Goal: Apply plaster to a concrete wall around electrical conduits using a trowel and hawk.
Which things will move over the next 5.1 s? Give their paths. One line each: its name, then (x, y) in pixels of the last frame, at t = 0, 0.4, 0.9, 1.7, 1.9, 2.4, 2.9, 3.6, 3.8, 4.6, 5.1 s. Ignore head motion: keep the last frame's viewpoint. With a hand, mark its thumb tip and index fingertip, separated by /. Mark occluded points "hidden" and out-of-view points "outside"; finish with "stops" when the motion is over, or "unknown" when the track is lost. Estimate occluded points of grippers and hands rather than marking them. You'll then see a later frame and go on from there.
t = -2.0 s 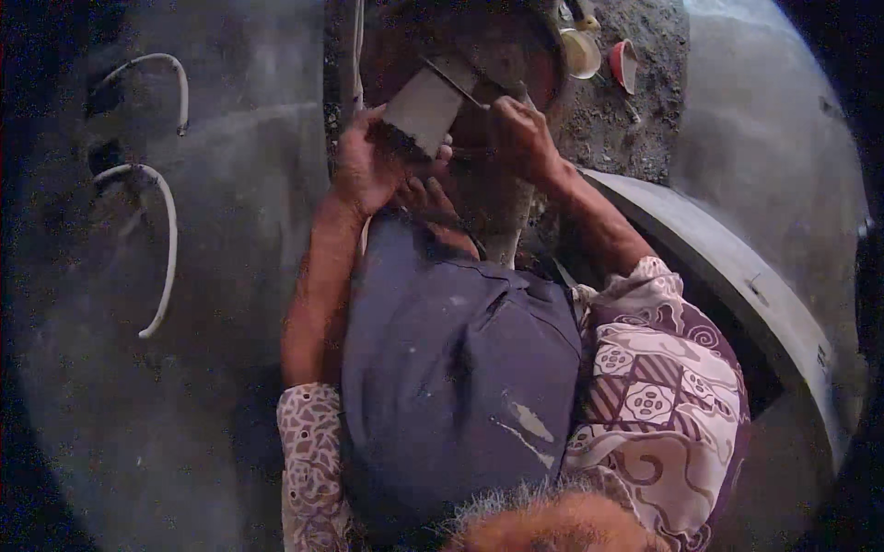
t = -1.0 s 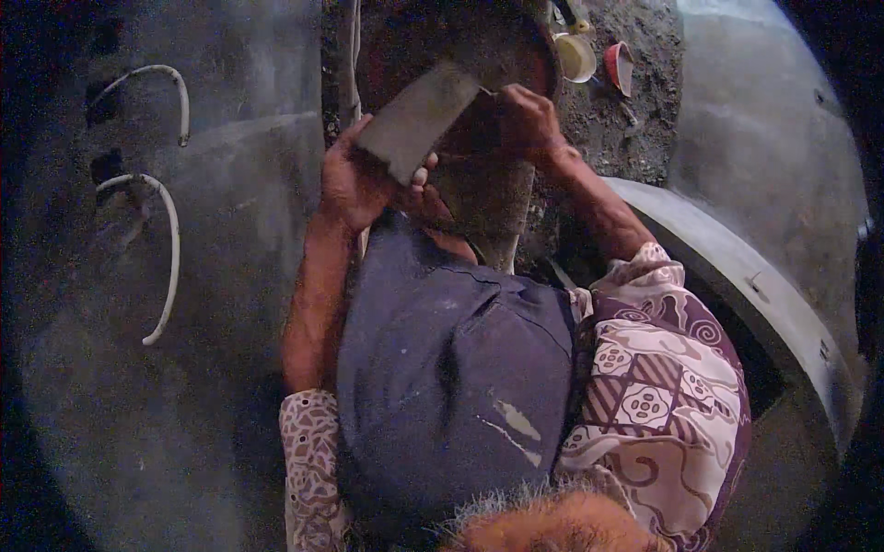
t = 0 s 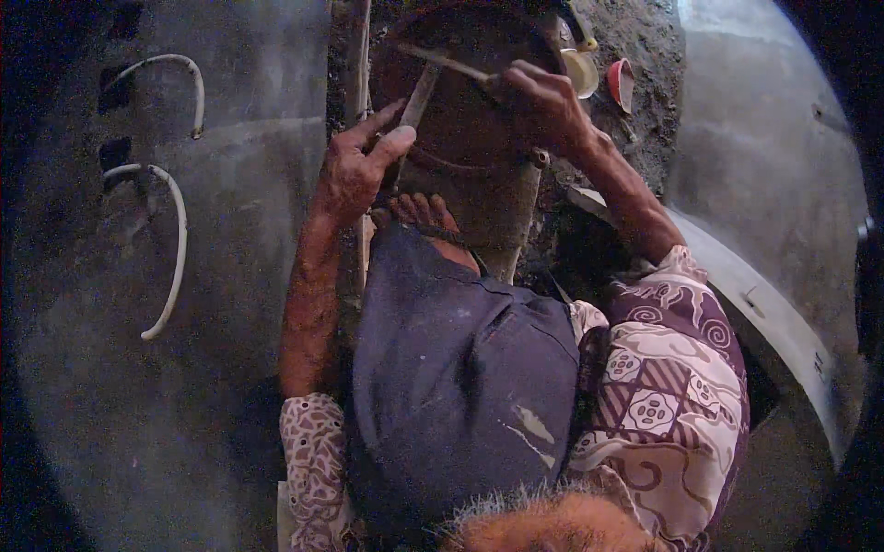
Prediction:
wooden plastering float: (414, 110) (385, 100) (387, 99) (413, 99) (408, 112) (387, 111) (360, 105) (354, 96) (328, 98) (358, 104) (411, 131)
thin metal scraper blade: (449, 63) (448, 54) (396, 105) (412, 83) (416, 77) (424, 82) (453, 96) (407, 72) (434, 66) (442, 67) (419, 94)
left hand: (406, 127)/(404, 106) (332, 108)/(396, 105) (330, 101)/(404, 97) (413, 145)/(413, 103) (397, 122)/(398, 107) (384, 123)/(373, 107) (377, 128)/(370, 113) (371, 113)/(365, 109) (350, 106)/(342, 96) (349, 114)/(342, 98) (376, 122)/(392, 108)
right hand: (495, 114)/(501, 93) (498, 97)/(499, 86) (486, 122)/(493, 108) (457, 117)/(468, 99) (455, 123)/(460, 106) (462, 118)/(462, 110) (482, 120)/(478, 116) (447, 119)/(455, 112) (460, 113)/(464, 108) (479, 116)/(482, 105) (476, 105)/(478, 102)

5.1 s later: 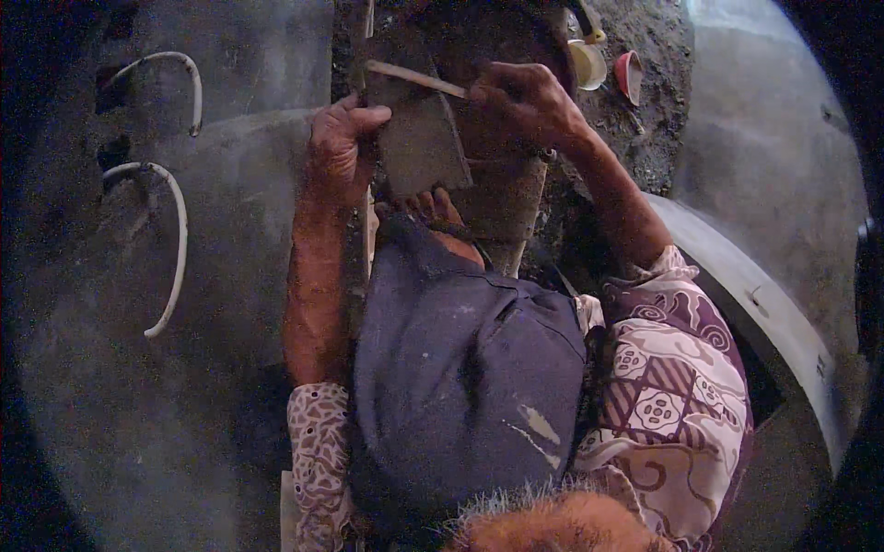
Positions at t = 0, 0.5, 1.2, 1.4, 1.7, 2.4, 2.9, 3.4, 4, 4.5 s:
wooden plastering float: (414, 117) (417, 98) (365, 127) (300, 68) (293, 93) (332, 103) (355, 106) (392, 95) (408, 99) (383, 17)
thin metal scraper blade: (421, 80) (469, 70) (468, 132) (468, 141) (476, 150) (494, 174) stops
left hand: (378, 108)/(395, 94) (389, 99)/(401, 95) (375, 117)/(384, 108) (305, 102)/(316, 89) (319, 113)/(324, 98) (339, 113)/(342, 101) (363, 118)/(354, 102) (396, 115)/(385, 99) (388, 116)/(370, 107) (254, 47)/(277, 39)
right hand: (480, 90)/(483, 88) (536, 129)/(529, 111) (529, 122)/(533, 112) (503, 170)/(501, 156) (479, 178)/(475, 162) (498, 48)/(493, 37) (473, 26)/(471, 20) (565, 47)/(572, 48) outside outside

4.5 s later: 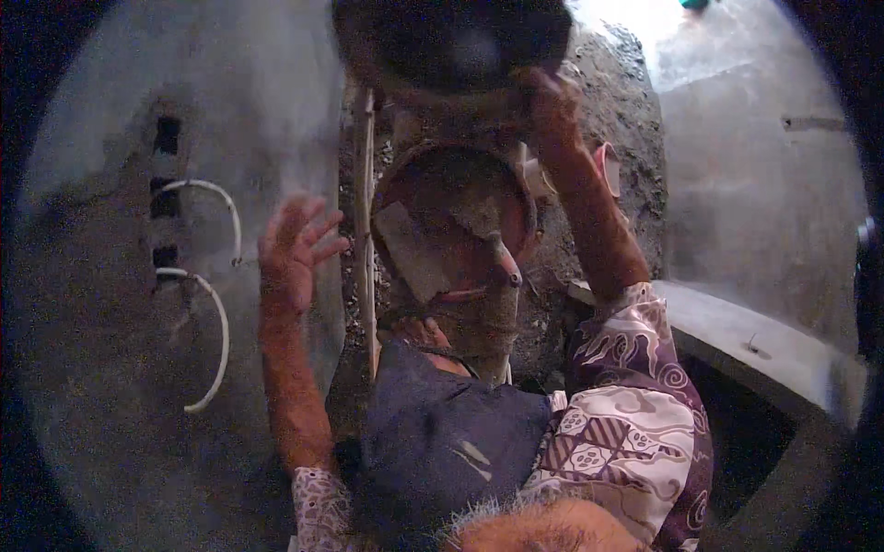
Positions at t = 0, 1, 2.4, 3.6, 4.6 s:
black bucket with wire handle: (450, 44) (317, 193) (323, 177) hidden (443, 38)
plastic orange drink bottle: hidden hidden (494, 26) (618, 167) (616, 189)
orange bottle cap: hidden hidden (470, 32) (626, 109) (629, 131)
left hand: (296, 207)/(310, 193) (292, 265)/(285, 259) (299, 250)/(294, 244) (444, 20)/(449, 37) (416, 48)/(413, 43)
right hand: (509, 87)/(514, 77) (454, 70)/(456, 50) (501, 23)/outside (640, 214)/(612, 185) (626, 237)/(605, 202)

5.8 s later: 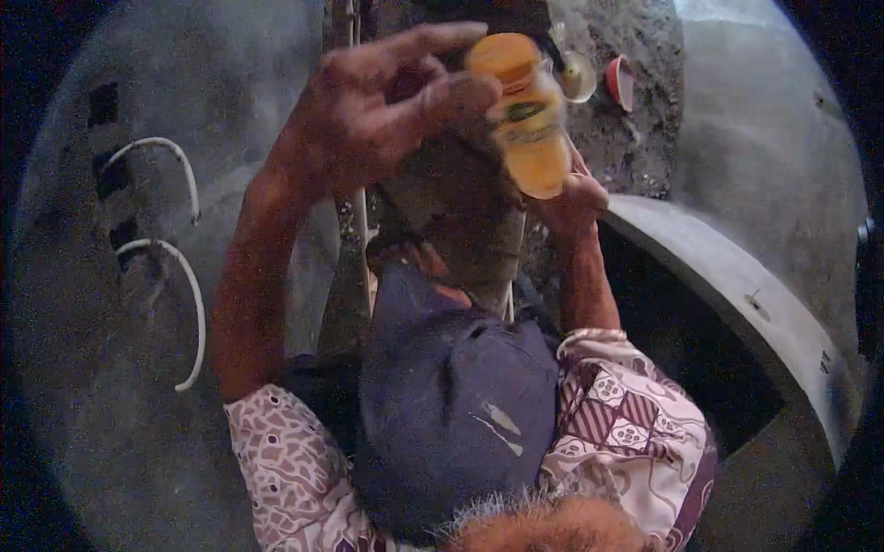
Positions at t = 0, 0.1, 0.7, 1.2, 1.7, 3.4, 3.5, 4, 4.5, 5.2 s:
plastic orange drink bottle: (525, 121) (464, 168) (481, 218) (526, 174) (535, 124) (537, 117) (545, 122) (407, 207) (360, 220) (294, 453)
orange bottle cap: (503, 61) (428, 130) (463, 214) (508, 157) (284, 174) (299, 175) (306, 176) (374, 218) (311, 277) hidden
left hand: (456, 102)/(446, 55) (448, 175)/(428, 108) (482, 254)/(488, 203) (537, 173)/(484, 157) (311, 165)/(284, 148) (325, 174)/(290, 157) (334, 173)/(302, 155) (403, 216)/(371, 207) (326, 282)/(299, 250) (281, 459)/(259, 453)
right hand: (568, 177)/(528, 124) (532, 205)/(487, 144) (452, 246)/(460, 183) (487, 184)/(530, 137) (512, 137)/(546, 107) (529, 133)/(553, 109) (524, 136)/(554, 108) (406, 217)/(412, 171) (377, 236)/(359, 196) (382, 455)/(363, 448)

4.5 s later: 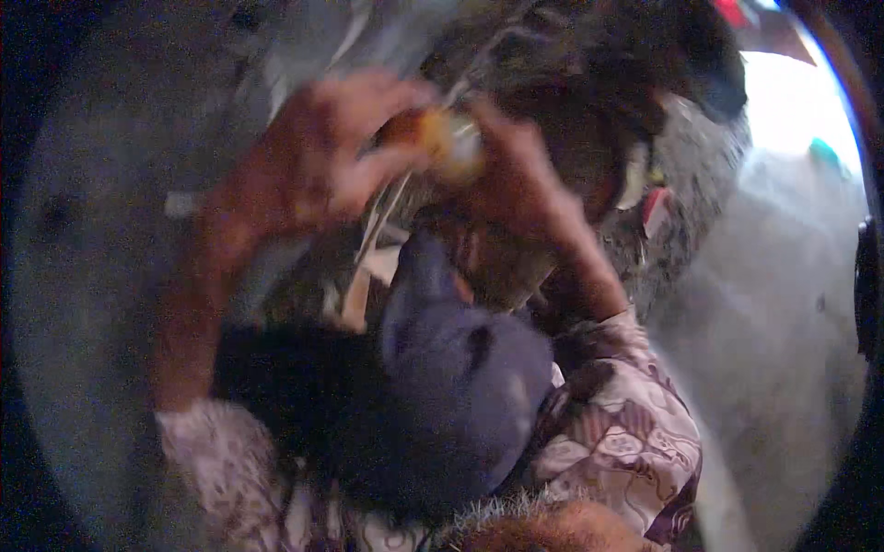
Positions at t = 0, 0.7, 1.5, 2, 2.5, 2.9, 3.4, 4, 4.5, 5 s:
wooden plastering float: (453, 162) (453, 162) (453, 162) (453, 162) (453, 162) (453, 162) (453, 162) (453, 162) (453, 162) (422, 161)
pointed trowel with pinkish handle: hidden hidden hidden hidden hidden hidden hidden (538, 186) (524, 217) (531, 203)
plastic orange drink bottle: (450, 145) (223, 314) (194, 396) (333, 386) (382, 379) (393, 373) hidden hidden hidden hidden
orange bottle cap: (410, 137) hidden hidden hidden (374, 398) hidden hidden hidden hidden hidden
left hand: (421, 150)/(420, 108) (198, 319)/(179, 296) (217, 446)/(200, 441) (294, 482)/(277, 480) (371, 402)/(367, 400) (371, 393)/(367, 392) (285, 395)/(284, 392) (148, 353)/(153, 345) (241, 240)/(236, 219) (378, 158)/(353, 113)
right hand: (455, 168)/(464, 127) (301, 385)/(281, 369) (307, 444)/(304, 456) (288, 447)/(272, 442) (301, 423)/(289, 419) (234, 337)/(226, 330) (377, 115)/(367, 105) (538, 221)/(560, 219) (519, 267)/(539, 270) (543, 236)/(560, 249)

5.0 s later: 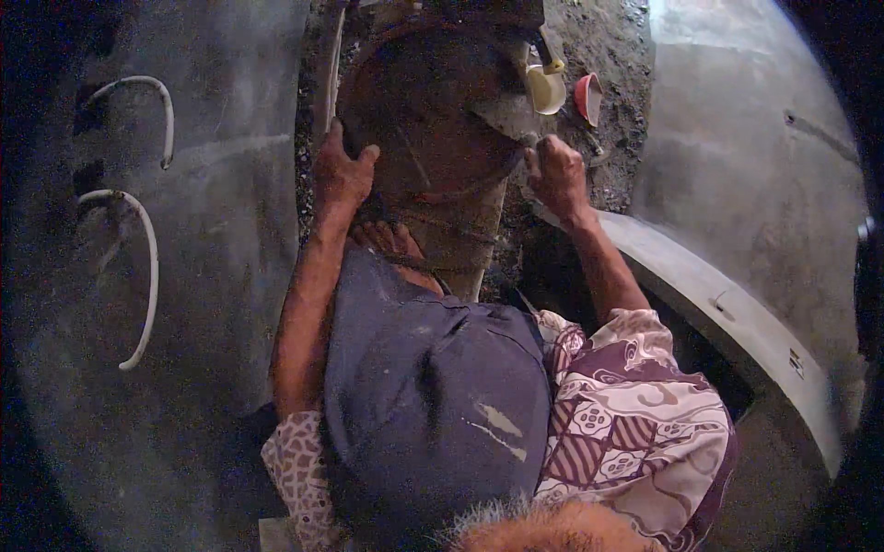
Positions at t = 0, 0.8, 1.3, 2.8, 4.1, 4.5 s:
wooden plastering float: (387, 145) (386, 156) (401, 144) (401, 114) (347, 116) (340, 117)
pointed trowel with pinkish handle: (511, 124) (493, 93) (491, 94) (493, 139) (475, 125) (487, 105)
left hand: (378, 142)/(335, 119) (394, 159)/(357, 154) (400, 148)/(384, 145) (404, 130)/(397, 115) (326, 141)/(316, 122) (321, 141)/(313, 125)
right hand: (530, 145)/(547, 149) (518, 121)/(517, 101) (508, 131)/(513, 123) (523, 170)/(522, 159) (499, 159)/(501, 136) (515, 134)/(515, 110)

